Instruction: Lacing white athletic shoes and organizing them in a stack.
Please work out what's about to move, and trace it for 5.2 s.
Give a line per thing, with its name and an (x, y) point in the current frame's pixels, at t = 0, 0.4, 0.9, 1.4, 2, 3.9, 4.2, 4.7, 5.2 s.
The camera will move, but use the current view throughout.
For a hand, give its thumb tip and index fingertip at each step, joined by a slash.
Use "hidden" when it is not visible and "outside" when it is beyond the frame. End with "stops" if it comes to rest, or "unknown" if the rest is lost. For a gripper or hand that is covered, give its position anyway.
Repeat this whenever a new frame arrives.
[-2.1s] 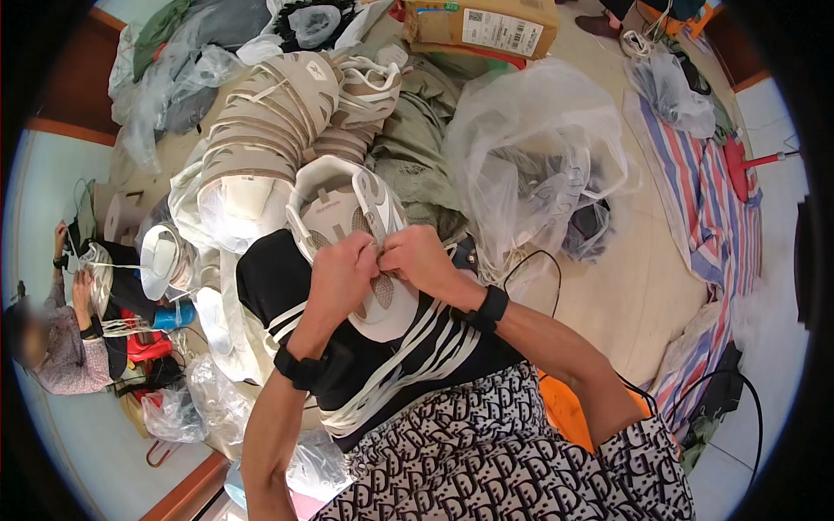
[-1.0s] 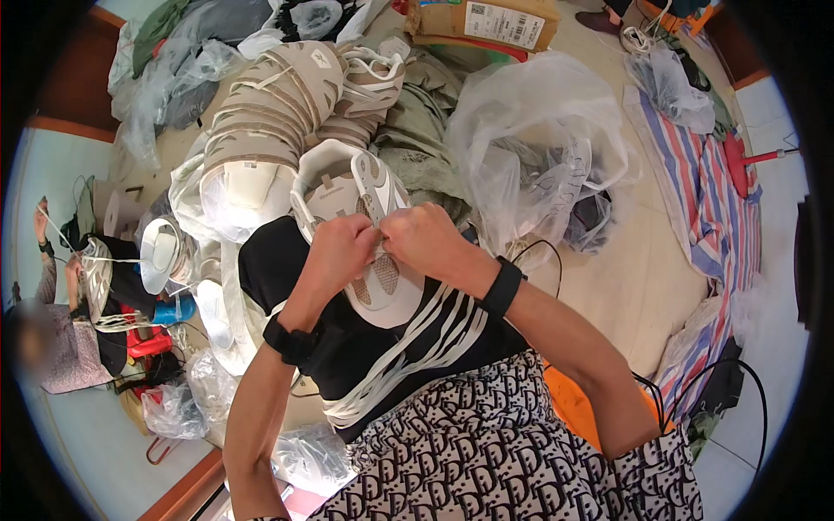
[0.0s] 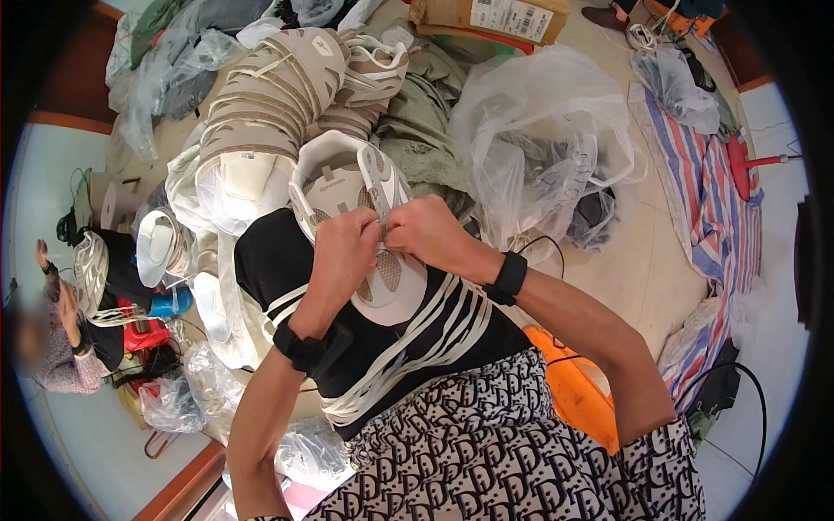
beige and white shoe upper: (360, 219) (358, 220) (367, 223) (369, 216) (368, 214) (363, 219) (366, 212) (279, 216) (265, 211)
white shoelace: (383, 245) (376, 246) (398, 247) (403, 248) (399, 247) (401, 249) (394, 241) (382, 248) (381, 224)
left hand: (378, 224)/(380, 232) (374, 227)/(377, 231) (371, 231)/(365, 234) (370, 239)/(368, 232) (365, 240)/(362, 238) (380, 226)/(375, 227) (356, 219)/(359, 236) (260, 263)/(264, 246) (237, 321)/(242, 305)
right hand: (394, 249)/(400, 243) (383, 244)/(390, 239) (418, 232)/(421, 233) (420, 224)/(416, 225) (418, 210)/(418, 216) (419, 239)/(427, 242) (422, 221)/(423, 229) (282, 360)/(287, 342) (274, 302)/(276, 287)

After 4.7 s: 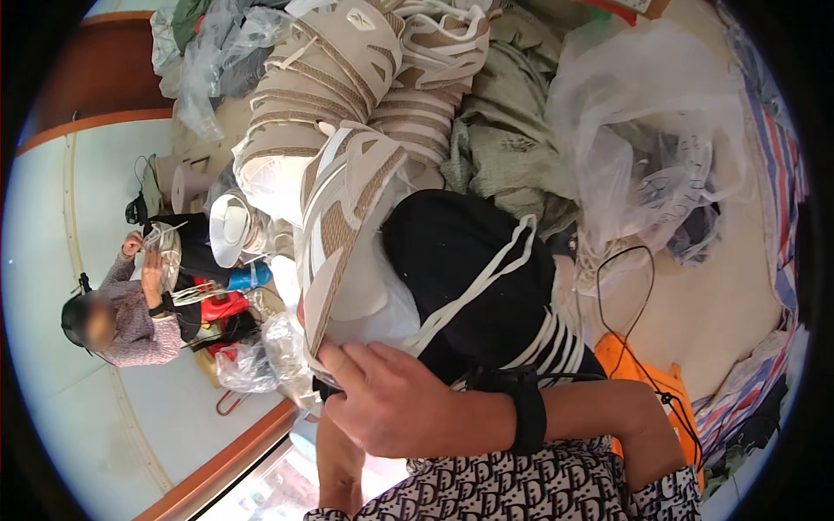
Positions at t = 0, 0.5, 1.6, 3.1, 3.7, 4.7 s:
beige and white shoe upper: (349, 241) (333, 233) (332, 250) (436, 233) (447, 218) (435, 221)
white shoelace: (469, 293) (471, 262) (341, 307) (439, 259) (457, 241) (377, 266)
left hand: (332, 287)/(337, 260) (307, 357)/(314, 329) (259, 306)/(275, 282) (435, 328)/(429, 317) (441, 312)/(407, 276) (453, 315)/(449, 281)
right hand: (350, 414)/(356, 398) (341, 366)/(344, 347) (383, 330)/(377, 320) (505, 245)/(505, 237) (541, 210)/(542, 212) (246, 161)/(245, 145)

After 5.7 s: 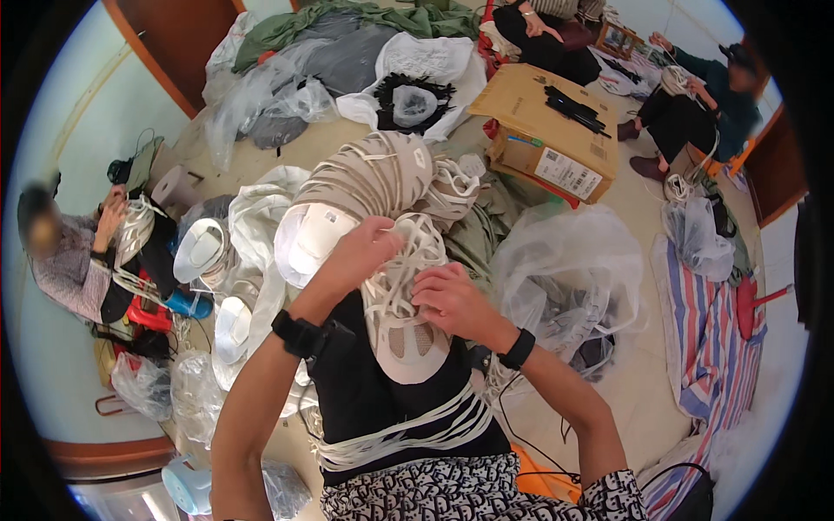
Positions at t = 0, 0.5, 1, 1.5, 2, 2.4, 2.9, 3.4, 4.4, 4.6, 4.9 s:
beige and white shoe upper: (408, 302) (407, 297) (392, 271) (349, 280) (318, 230) (355, 235) (385, 246) (329, 256) (309, 197) stops
white shoelace: (397, 287) (398, 271) (394, 253) (378, 252) (363, 251) (350, 250) (374, 256) hidden hidden hidden hidden
stack of beige shoe uppers: (358, 186) (359, 185) (367, 187) (366, 190) (364, 175) (358, 174) (359, 172) (367, 176) (399, 155) stops
stack of beige shoe uppers: (450, 193) (450, 193) (450, 193) (450, 193) (450, 193) (450, 193) (450, 193) (450, 193) (450, 193) (409, 210) (407, 210)
left hand: (391, 238)/(391, 239) (321, 276)/(308, 250) (304, 231)/(294, 229) (304, 226)/(300, 233) (307, 234)/(304, 236) (305, 234)/(300, 231) (310, 232)/(305, 230) (323, 243)/(319, 239) (315, 238)/(320, 217) (381, 282)/(374, 269) (408, 274)/(389, 260)
right hand: (427, 310)/(424, 302) (444, 325)/(427, 308) (442, 279)/(437, 259) (343, 344)/(344, 338) (311, 263)/(311, 257) (421, 195)/(415, 176) (414, 195)/(409, 186) (372, 199)/(366, 193) (406, 242)/(400, 234) (462, 191)/(459, 173) (467, 207)/(459, 182)

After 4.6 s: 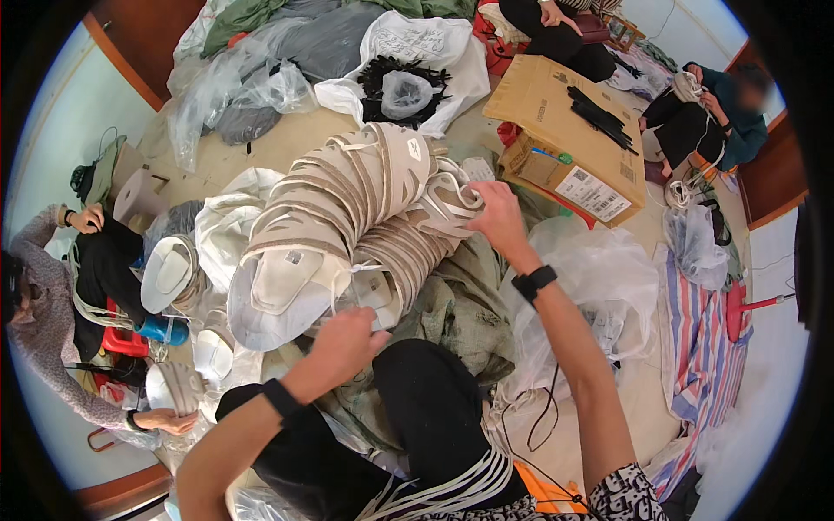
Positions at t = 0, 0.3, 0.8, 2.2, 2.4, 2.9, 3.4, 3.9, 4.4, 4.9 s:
stack of beige shoe uppers: (410, 247) (409, 237) (419, 256) (472, 243) (455, 239) (464, 250) (433, 279) (420, 277) hidden hidden
beige and white shoe upper: hidden hidden hidden (487, 233) (489, 229) (510, 234) (470, 271) (473, 266) outside hidden
left hand: (379, 336)/(368, 318) (405, 312)/(380, 293) (332, 271)/(339, 274) (389, 258)/(368, 242) (395, 260)/(379, 249) (338, 263)/(345, 256) (318, 286)/(321, 279) (304, 247)/(309, 239) (227, 285)/(264, 279) (116, 281)/(155, 241)
right hand: (471, 215)/(467, 194) (471, 228)/(463, 199) (458, 227)/(446, 201) (510, 261)/(506, 248) (509, 265)/(501, 251) (533, 235)/(521, 224) (484, 279)/(463, 272) (472, 252)/(446, 241) unknown

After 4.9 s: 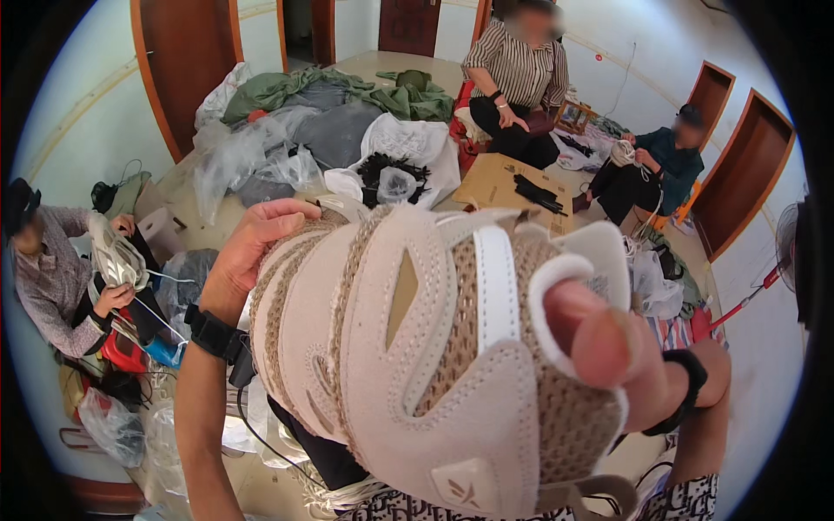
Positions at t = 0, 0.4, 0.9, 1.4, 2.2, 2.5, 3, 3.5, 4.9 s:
stack of beige shoe uppers: (378, 345) (359, 360) (367, 342) (414, 330) (448, 312) (442, 299) (449, 276) (457, 281) (448, 274)
beige and white shoe upper: (482, 365) (400, 368) (395, 324) (382, 327) (342, 318) (327, 315) (335, 317) (369, 333) (380, 385)
left hand: (302, 214)/(316, 210) (300, 288)/(317, 273) (284, 282)/(307, 290) (336, 377)/(319, 356) (264, 325)/(279, 307) (248, 326)/(261, 312) (274, 306)/(292, 299) (301, 294)/(298, 296) (360, 327)/(368, 311)
right hand: (519, 346)/(418, 329) (463, 306)/(395, 308) (394, 250)/(375, 267) (379, 302)/(374, 284) (429, 377)/(432, 370) (458, 342)/(460, 337) (436, 330)/(436, 321) (409, 346)/(389, 308) (377, 301)/(369, 292)

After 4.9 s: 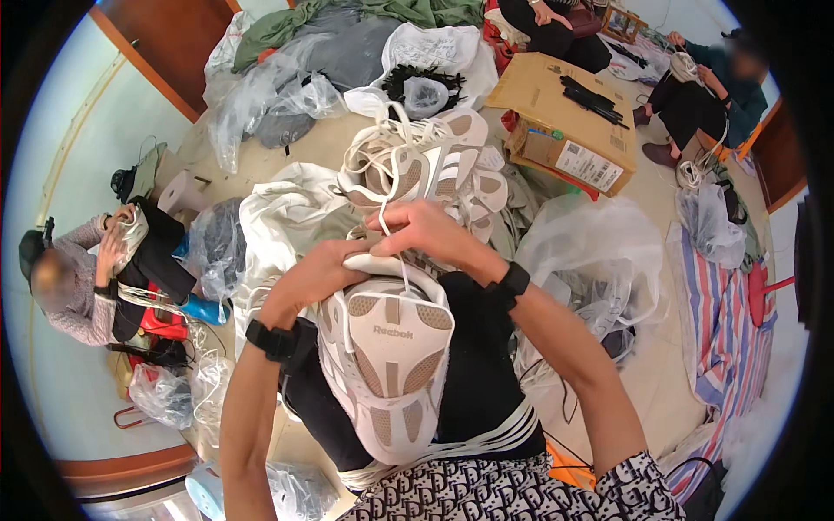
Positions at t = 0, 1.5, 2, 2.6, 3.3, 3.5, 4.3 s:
left hand: (365, 282)/(376, 260) (344, 315)/(349, 295) (337, 354)/(329, 338) (356, 356)/(351, 352) (402, 363)/(400, 334) (409, 365)/(410, 337) (446, 467)/(454, 458)
right hand: (376, 252)/(374, 238) (438, 322)/(439, 284) (392, 302)/(370, 271) (372, 322)/(363, 284) (389, 307)/(381, 286) (385, 317)/(380, 305) (507, 441)/(507, 440)

